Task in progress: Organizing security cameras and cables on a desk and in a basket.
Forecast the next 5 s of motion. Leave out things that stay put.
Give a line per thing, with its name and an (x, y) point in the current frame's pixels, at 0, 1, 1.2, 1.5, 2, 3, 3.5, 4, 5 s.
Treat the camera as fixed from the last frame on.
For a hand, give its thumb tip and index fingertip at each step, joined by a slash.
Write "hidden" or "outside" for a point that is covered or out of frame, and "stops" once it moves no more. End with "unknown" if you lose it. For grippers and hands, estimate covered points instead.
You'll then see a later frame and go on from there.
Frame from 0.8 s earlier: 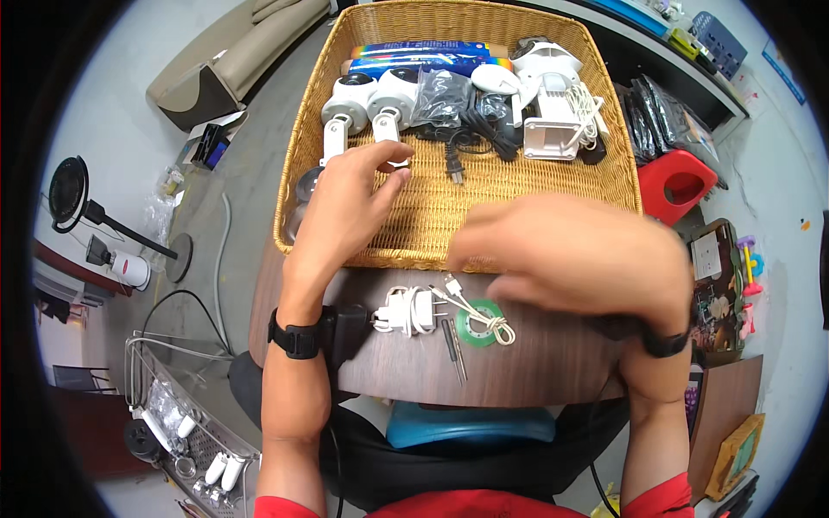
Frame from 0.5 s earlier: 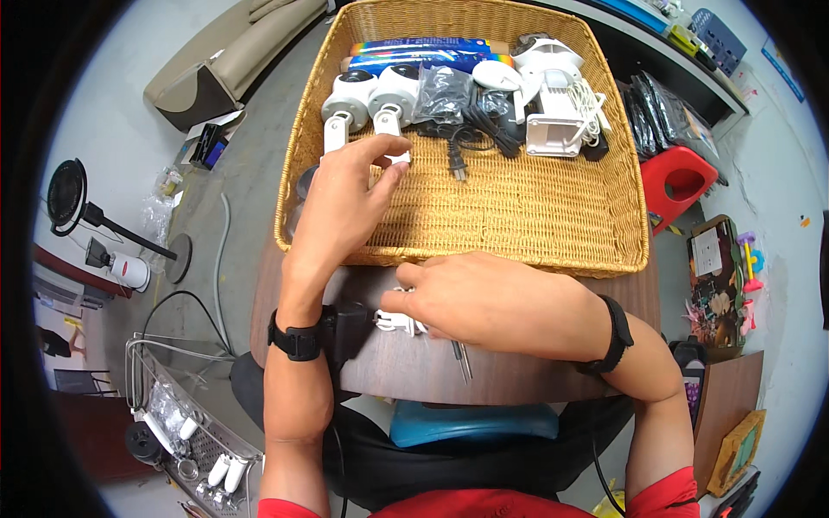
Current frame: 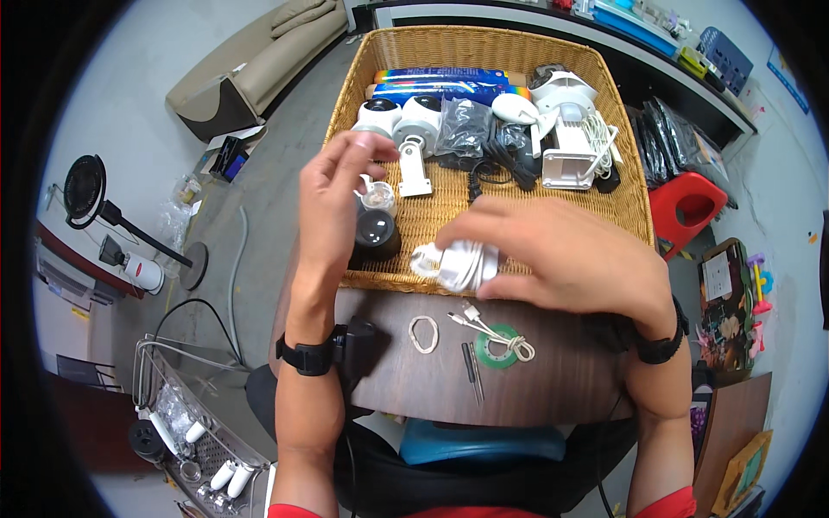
white power adapter with wrapped cable: hidden (429, 199) (431, 210) (432, 216) (423, 221) stops
pair of thin small screwdrivers: (471, 369) (471, 369) (471, 369) (471, 369) (471, 369) (471, 369) hidden hidden (447, 212)
left hand: (384, 193)/(391, 162) (390, 225)/(408, 188) (391, 230)/(411, 191) (381, 228)/(408, 197) (375, 228)/(403, 203) (402, 211)/(403, 187) (359, 185)/(374, 172) (356, 180)/(372, 168) (355, 173)/(363, 174)

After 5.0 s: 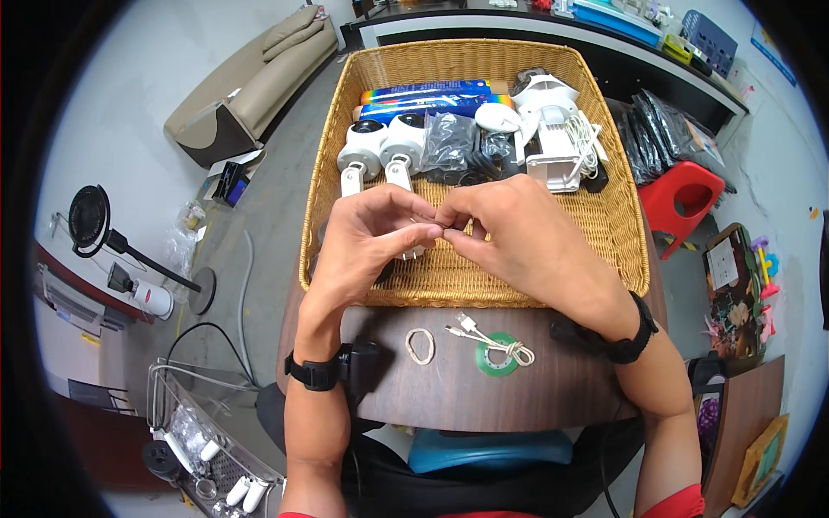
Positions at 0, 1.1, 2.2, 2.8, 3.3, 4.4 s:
left hand: (343, 195)/(352, 195) (341, 197)/(338, 191) (332, 190)/(328, 184) (337, 195)/(339, 190) (341, 197)/(348, 188) (348, 229)/(346, 222)

